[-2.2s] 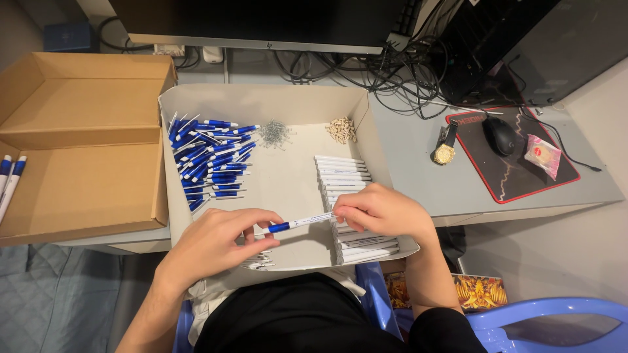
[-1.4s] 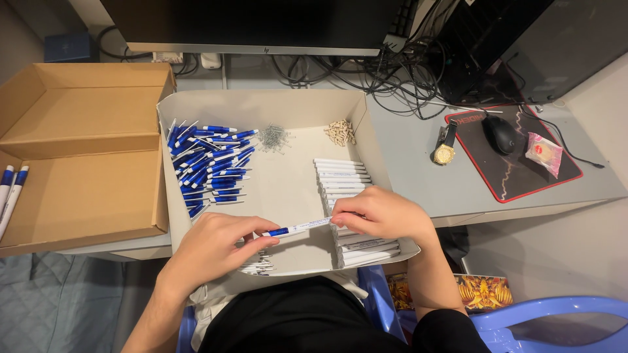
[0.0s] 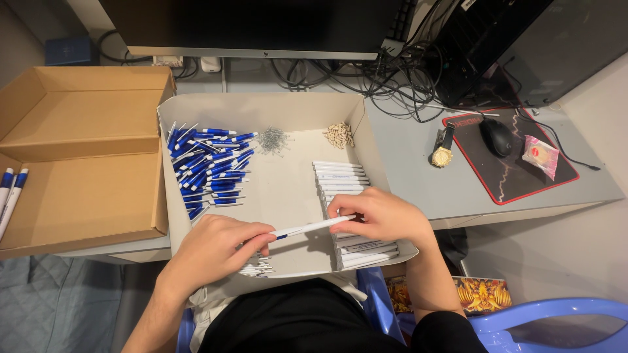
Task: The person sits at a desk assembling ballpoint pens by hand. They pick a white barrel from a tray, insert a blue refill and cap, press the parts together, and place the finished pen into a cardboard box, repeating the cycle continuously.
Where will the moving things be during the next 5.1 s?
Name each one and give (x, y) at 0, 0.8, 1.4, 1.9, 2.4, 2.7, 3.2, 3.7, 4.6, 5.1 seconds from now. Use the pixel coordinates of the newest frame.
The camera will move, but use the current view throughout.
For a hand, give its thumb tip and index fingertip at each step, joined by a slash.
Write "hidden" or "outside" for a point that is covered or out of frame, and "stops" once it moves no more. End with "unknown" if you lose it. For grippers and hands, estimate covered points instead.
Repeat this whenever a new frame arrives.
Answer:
left hand: (265, 235)/(275, 240) (267, 242)/(278, 225) (270, 241)/(279, 229) (271, 237)/(276, 236) (266, 235)/(278, 236) (266, 234)/(278, 233) (267, 242)/(278, 225) (265, 234)/(273, 223) (271, 229)/(281, 228) (273, 229)/(273, 240)
right hand: (334, 226)/(339, 221) (337, 213)/(342, 228) (336, 217)/(342, 229) (333, 223)/(339, 225) (333, 225)/(340, 222) (333, 225)/(337, 220) (335, 212)/(337, 224) (337, 212)/(335, 225) (335, 214)/(340, 218) (336, 219)/(341, 212)

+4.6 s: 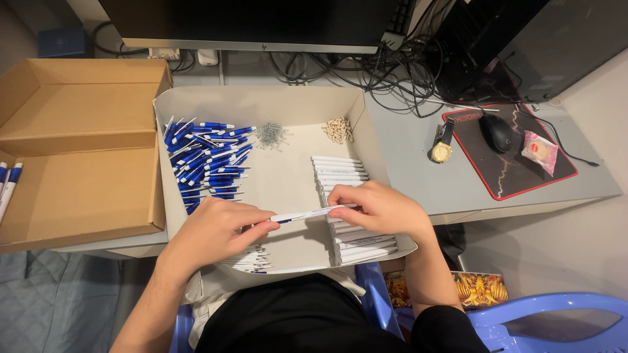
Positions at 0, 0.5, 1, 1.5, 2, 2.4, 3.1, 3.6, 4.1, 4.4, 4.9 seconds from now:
left hand: (270, 224)/(280, 223) (272, 224)/(272, 235) (279, 231)/(281, 215) (269, 225)/(281, 210) (272, 225)/(281, 214) (271, 224)/(279, 217) (270, 225)/(278, 220) (270, 226)/(279, 221) (271, 225)/(280, 221) (272, 222)/(276, 229) (270, 216)/(264, 235)

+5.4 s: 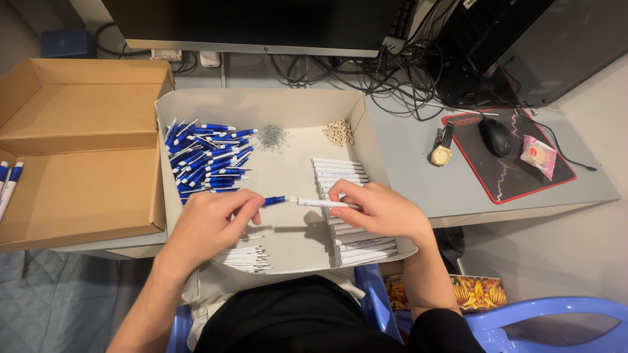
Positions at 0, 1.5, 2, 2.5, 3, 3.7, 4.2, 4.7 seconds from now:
blue pen cap with white clip: (272, 201) (267, 115) (215, 119) (220, 129) stops
left hand: (257, 201)/(258, 221) (253, 117)/(258, 112) (179, 122)/(186, 123) (181, 128)/(189, 133) (272, 186)/(275, 173) (289, 200)/(292, 198) (302, 136)/(305, 135) (319, 115)/(327, 109)

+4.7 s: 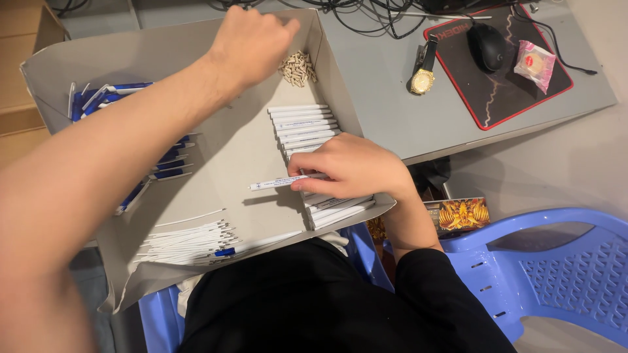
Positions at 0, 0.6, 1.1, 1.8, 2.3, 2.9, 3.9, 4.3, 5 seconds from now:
white pen barrel: (286, 181) (284, 183) (276, 188) (267, 201) (247, 205) hidden hidden hidden hidden
thin white ink refill: hidden hidden hidden hidden hidden (233, 213) (227, 204) (211, 222) hidden
left hand: (267, 50)/(276, 41) (278, 151)/(259, 143) (247, 201)/(218, 202) (213, 211)/(213, 224) (210, 211)/(216, 225) (216, 227)/(194, 236) (162, 223)/(164, 239) (148, 228)/(147, 244) (120, 234)/(132, 250)
right hand: (295, 185)/(304, 181) (293, 184)/(300, 181) (290, 189)/(295, 185) (287, 200)/(280, 193) (246, 217)/(242, 199) (250, 205)/(262, 198) (258, 186)/(269, 180) (255, 123)/(265, 121) (237, 58)/(228, 62)

